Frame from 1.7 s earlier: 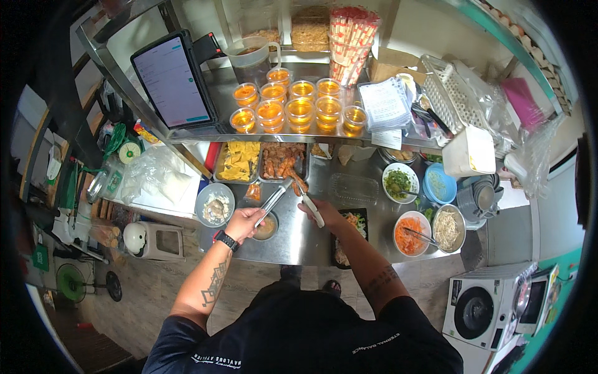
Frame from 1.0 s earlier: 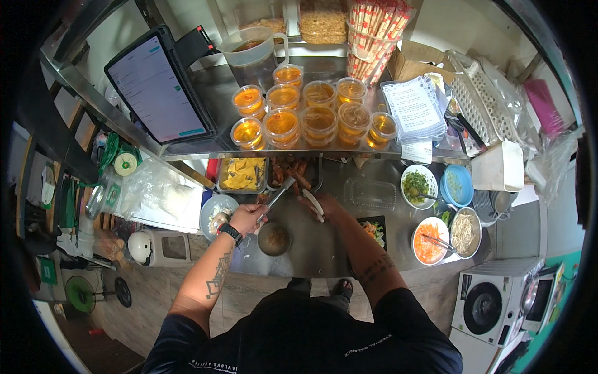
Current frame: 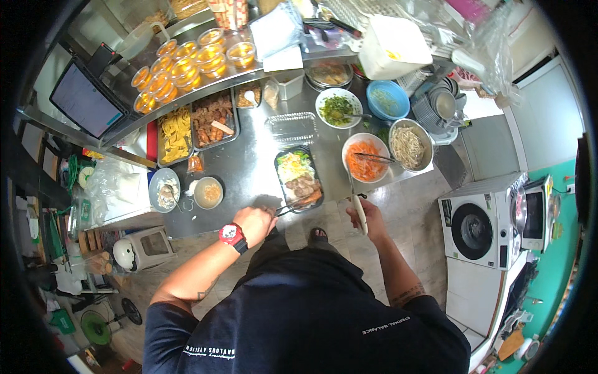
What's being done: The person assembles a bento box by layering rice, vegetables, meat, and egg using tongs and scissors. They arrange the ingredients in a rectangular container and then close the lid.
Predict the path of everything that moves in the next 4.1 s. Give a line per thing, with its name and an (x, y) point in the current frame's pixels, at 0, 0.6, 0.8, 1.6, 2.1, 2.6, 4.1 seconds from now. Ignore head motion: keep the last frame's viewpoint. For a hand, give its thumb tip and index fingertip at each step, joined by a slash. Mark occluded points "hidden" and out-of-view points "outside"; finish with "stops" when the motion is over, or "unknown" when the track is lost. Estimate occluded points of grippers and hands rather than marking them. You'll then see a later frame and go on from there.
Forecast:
long metal tongs: (291, 207) (294, 206) (294, 206) (272, 196) (208, 136) (203, 143) (213, 150)
white-handled scissors: (357, 204) (336, 221) (335, 221) (343, 213) (277, 176) (224, 128) (227, 130)
piece of grilled sausage: (307, 199) (299, 197) (301, 198) (326, 147) stops
left hand: (273, 220)/(268, 213) (273, 216)/(270, 209) (271, 216)/(269, 210) (261, 217)/(252, 210) (216, 155)/(203, 148) (220, 154)/(203, 140) (294, 196)/(293, 195)
right hand: (346, 210)/(347, 200) (332, 233)/(338, 218) (332, 234)/(338, 218) (336, 225)/(345, 208) (280, 191)/(281, 173) (230, 145)/(232, 136) (355, 119)/(359, 113)

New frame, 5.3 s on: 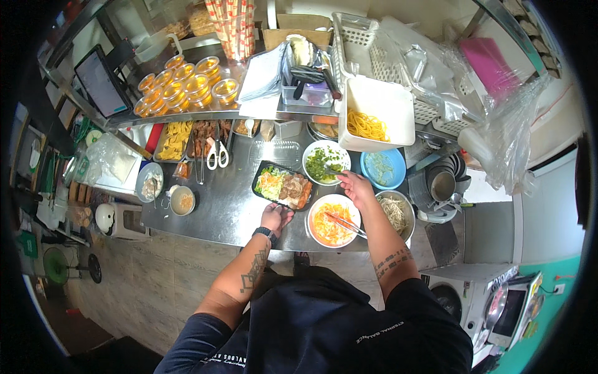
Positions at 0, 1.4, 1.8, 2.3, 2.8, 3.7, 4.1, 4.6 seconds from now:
black bento box: (282, 185) (282, 185) (281, 185) (280, 188) (279, 189) (231, 214) (231, 205) (231, 203)
metal spoon: (335, 172) (302, 187) (323, 171) (333, 171) (330, 172) (349, 176) stops
white plastic spoon: (249, 125) (249, 125) (249, 125) (249, 125) (249, 125) (259, 132) (262, 134) (243, 148)
left hand: (279, 205)/(279, 204) (280, 211)/(278, 207) (282, 204)/(282, 205) (279, 206)/(279, 208) (277, 206)/(279, 207) (229, 230)/(229, 230) (225, 217)/(226, 217) (225, 225)/(217, 216)
right hand: (347, 171)/(343, 171) (316, 198)/(315, 190) (336, 184)/(335, 177) (350, 177)/(345, 174) (342, 184)/(340, 178) (249, 124)/(258, 113) (270, 128)/(274, 127) (259, 148)/(262, 150)

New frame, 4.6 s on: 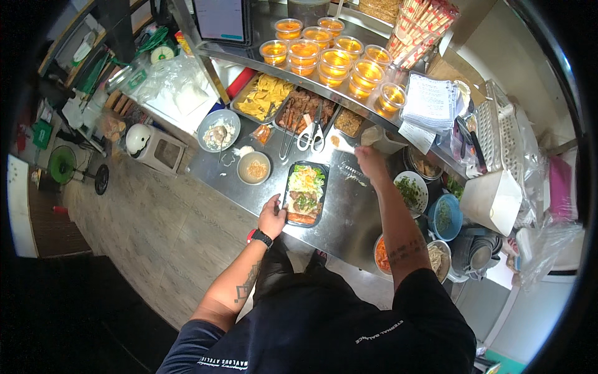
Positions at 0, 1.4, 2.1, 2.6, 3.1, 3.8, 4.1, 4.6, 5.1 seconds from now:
white plastic spoon: (340, 143) (360, 131) (349, 123) stops
yellow triangular crisp: hidden hidden hidden hidden hidden (284, 145) (299, 179) (306, 181) (300, 178)
yellow triangular crisp: hidden hidden hidden hidden hidden (328, 160) (321, 185) stops
left hand: (283, 208)/(277, 195) (258, 246)/(250, 236) (206, 207)/(204, 207) (236, 132)/(240, 126) (255, 119)/(255, 119) (277, 147)/(279, 146) (292, 179)/(294, 179) (305, 182)/(302, 174) (294, 179)/(298, 173)
right hand: (355, 151)/(355, 152) (366, 140)/(365, 136) (303, 167)/(307, 164) (276, 128)/(279, 127) (273, 110)/(277, 112) (329, 165)/(328, 166) (326, 186)/(326, 187) (323, 187)/(324, 188) (326, 183)/(330, 182)

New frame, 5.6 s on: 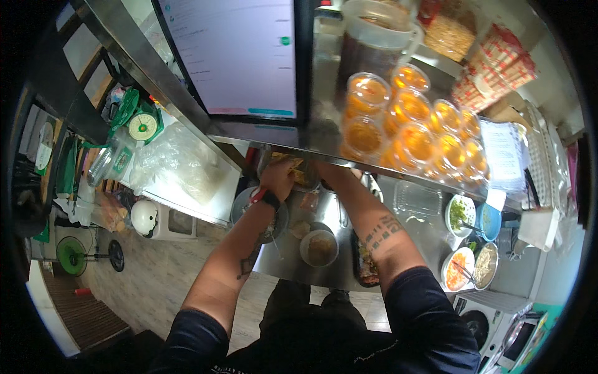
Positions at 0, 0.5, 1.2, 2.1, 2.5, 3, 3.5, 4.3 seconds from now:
yellow triangular crisp: hidden hidden (401, 263) (386, 264) (380, 255) stops
left hand: (292, 172)/(294, 162) (290, 160)/(281, 157) (355, 268)/(354, 266) (351, 259)/(347, 251) (350, 258)/(342, 253) (347, 254)/(348, 255) (345, 253)/(346, 255) (350, 254)/(348, 254)
right hand: (315, 152)/(319, 148) (334, 146)/(336, 145) (405, 264)/(402, 254) (383, 257)/(385, 251) (383, 254)/(384, 253) (379, 254)/(382, 254) (385, 254)/(385, 247) (381, 259)/(385, 252)

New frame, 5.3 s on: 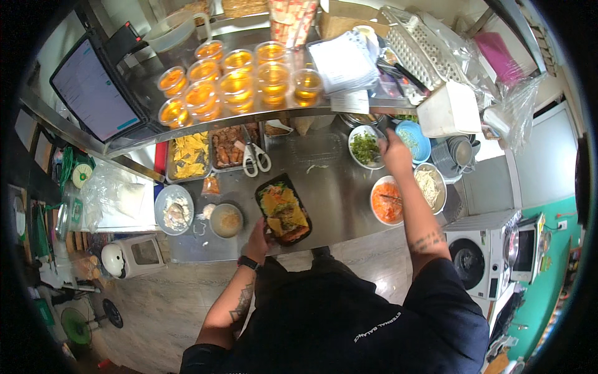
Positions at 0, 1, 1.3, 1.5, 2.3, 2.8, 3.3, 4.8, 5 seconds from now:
black bento box: (283, 210) (297, 211) stops
yellow triangular crisp: (276, 225) (276, 225) (285, 216) (300, 226) (300, 226) (301, 227) (303, 225) hidden hidden
wide steel tongs: (384, 127) (312, 206) (309, 204) (328, 188) (389, 118) (340, 214) (338, 213) hidden hidden
left hand: (260, 222)/(265, 217) (284, 220)/(272, 209) (286, 221)/(272, 211) (284, 222)/(260, 212) (294, 256)/(286, 251) (301, 230)/(294, 225) (303, 230)/(297, 225) (222, 293)/(222, 295) (222, 296)/(216, 290)
right hand: (380, 141)/(387, 129) (333, 212)/(330, 202) (330, 214)/(328, 204) (347, 198)/(344, 186) (403, 129)/(404, 121) (371, 205)/(359, 201) (367, 206)/(355, 200) (387, 100)/(390, 88) (463, 10)/(467, 15)

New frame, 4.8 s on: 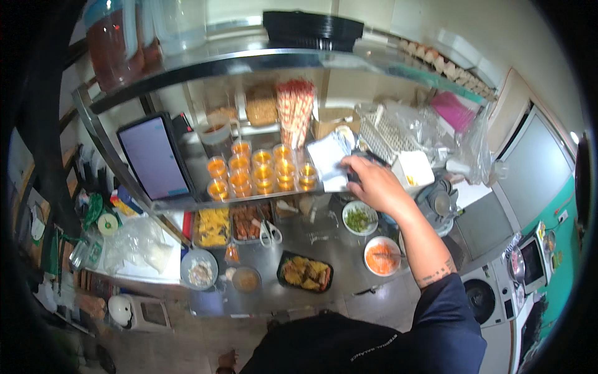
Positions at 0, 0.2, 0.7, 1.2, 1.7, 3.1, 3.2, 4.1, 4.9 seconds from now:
clear plastic lid: hidden hidden hidden hidden hidden (324, 30) (324, 32) (394, 35) (331, 344)
left hand: (233, 353)/(232, 355) (232, 355)/(226, 351) (242, 355)/(245, 359) (186, 337)/(173, 337) (86, 266)/(82, 260) (202, 293)/(194, 282) (204, 309)/(197, 302) (196, 240)/(183, 217) (247, 281)/(245, 273)
right hand: (349, 177)/(350, 169) (375, 115)/(381, 114) (373, 54)/(377, 40) (335, 133)/(338, 98) (229, 337)/(230, 329) (333, 26)/(344, 38) (333, 23)/(343, 36) (427, 62)/(412, 53) (320, 338)/(313, 323)

